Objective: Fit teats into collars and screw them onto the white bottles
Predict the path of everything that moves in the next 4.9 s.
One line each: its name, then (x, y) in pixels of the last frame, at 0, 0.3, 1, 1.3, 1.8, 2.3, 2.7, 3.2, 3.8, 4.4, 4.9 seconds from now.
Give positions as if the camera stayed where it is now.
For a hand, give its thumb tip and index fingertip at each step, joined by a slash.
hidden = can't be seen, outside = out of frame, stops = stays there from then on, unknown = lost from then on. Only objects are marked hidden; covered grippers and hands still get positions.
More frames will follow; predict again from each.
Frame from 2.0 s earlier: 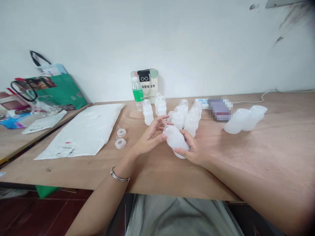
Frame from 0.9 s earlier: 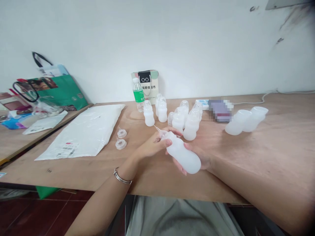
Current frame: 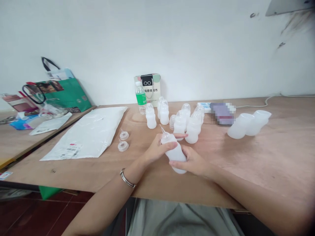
white baby bottle: (177, 158) (189, 171) (180, 162) (180, 160) (178, 156) (179, 158) (180, 157) (176, 148) (135, 125) (138, 123) (138, 123)
collar with clear teat: (167, 138) (168, 148) (171, 142) (170, 141) (168, 138) (169, 137) (171, 136) (175, 135) (132, 116) (135, 114) (135, 114)
clear bottle cap: (173, 121) (173, 121) (173, 119) (168, 123) (161, 126) (167, 131) (169, 131) (175, 129) (132, 113) (135, 111) (135, 111)
left hand: (179, 143)/(186, 136) (183, 161)/(196, 153) (175, 120)/(179, 112) (169, 120)/(169, 114) (157, 124)/(160, 116) (178, 150)/(171, 122) (177, 143)/(173, 123) (180, 148)/(175, 118) (141, 124)/(130, 108) (131, 113)/(114, 101) (125, 132)/(120, 131)
right hand: (171, 163)/(168, 153) (192, 173)/(174, 176) (183, 172)/(168, 161) (182, 172)/(170, 161) (175, 164)/(170, 156) (174, 162)/(172, 157) (172, 157)/(173, 154) (169, 152)/(170, 140) (175, 151)/(171, 143) (229, 114)/(235, 110) (249, 111)/(253, 100)

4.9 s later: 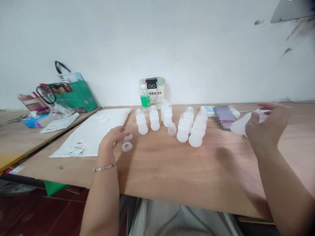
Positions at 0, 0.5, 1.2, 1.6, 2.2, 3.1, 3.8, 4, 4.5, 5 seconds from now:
white baby bottle: (243, 125) (182, 145) (176, 149) (175, 148) (175, 152) (177, 157) (177, 157) (179, 157) (184, 159) (181, 151)
collar with clear teat: (128, 136) (128, 135) (173, 134) (171, 134) (171, 135) (172, 137) (175, 137) (176, 137) (178, 136) (177, 133)
left hand: (130, 133)/(125, 132) (131, 137)/(127, 136) (175, 141)/(176, 133) (175, 137)/(166, 136) (174, 141)/(175, 134) (175, 142)/(175, 136) (175, 142)/(176, 137) (174, 141)/(181, 136) (175, 136)/(181, 134) (177, 131)/(177, 137)
right hand: (252, 116)/(257, 105) (187, 146)/(188, 140) (169, 155)/(170, 140) (169, 153)/(171, 144) (168, 154)/(169, 144) (169, 158)/(168, 150) (170, 159)/(170, 146) (172, 160)/(170, 148) (179, 156)/(172, 153) (175, 148)/(173, 148)

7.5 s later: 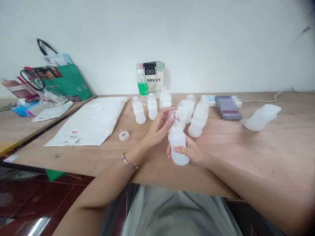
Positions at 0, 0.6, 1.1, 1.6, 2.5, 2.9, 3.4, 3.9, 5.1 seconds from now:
white baby bottle: (179, 147) (178, 149) (177, 139) (174, 149) (160, 114) (160, 108) stops
white baby bottle: (262, 118) (262, 118) (262, 118) (262, 118) (262, 118) (262, 118) (251, 116) hidden (173, 131)
collar with clear teat: (175, 128) (172, 129) (172, 126) (172, 130) (159, 106) stops
collar with clear teat: (124, 136) (124, 136) (124, 136) (124, 136) (124, 136) (124, 136) (126, 141) (127, 141) (171, 120)
clear bottle cap: (174, 119) (171, 122) (171, 123) (172, 126) (158, 102) stops
left hand: (174, 121)/(177, 110) (180, 137)/(172, 115) (182, 127)/(175, 118) (180, 128)/(178, 130) (165, 118)/(156, 108) (144, 106)/(138, 100) (134, 138)/(134, 130) (131, 140)/(132, 134) (179, 123)/(169, 121)
right hand: (172, 149)/(172, 141) (170, 148)/(171, 141) (169, 147)/(169, 130) (163, 153)/(163, 140) (172, 148)/(172, 135) (246, 115)/(256, 111) (244, 110)/(261, 104) unknown

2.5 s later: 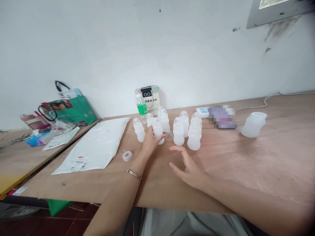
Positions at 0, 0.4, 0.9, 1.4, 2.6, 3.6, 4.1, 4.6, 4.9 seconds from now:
white baby bottle: (253, 125) (253, 125) (243, 125) hidden (173, 148) (179, 152) (178, 152) (177, 158) (183, 162)
collar with clear teat: (127, 155) (127, 155) (130, 162) (131, 162) (167, 138) (178, 138) (174, 140) (170, 138) (173, 142)
left hand: (164, 135)/(155, 126) (144, 128)/(138, 123) (138, 158)/(137, 150) (134, 160)/(135, 154) (175, 140)/(167, 138) (166, 138)/(170, 126) (172, 146)/(171, 135) (174, 144)/(173, 141) (175, 144)/(176, 143)
right hand: (173, 165)/(171, 152) (231, 127)/(237, 123) (234, 120)/(247, 114) unknown

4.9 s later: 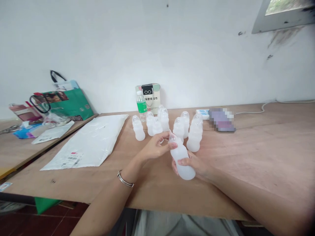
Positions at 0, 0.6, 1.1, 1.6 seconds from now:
white baby bottle: (183, 163) (172, 172) (176, 161) (172, 159)
collar with clear teat: (175, 142) (164, 159) (173, 144) (166, 143)
clear bottle cap: hidden (169, 135) (163, 137) (163, 135)
left hand: (177, 144)/(177, 143) (171, 139)/(173, 128) (167, 139)/(165, 138) (166, 132)/(167, 137)
right hand: (175, 162)/(175, 166) (168, 185)/(166, 173) (169, 167)/(170, 161) (165, 161)/(165, 153)

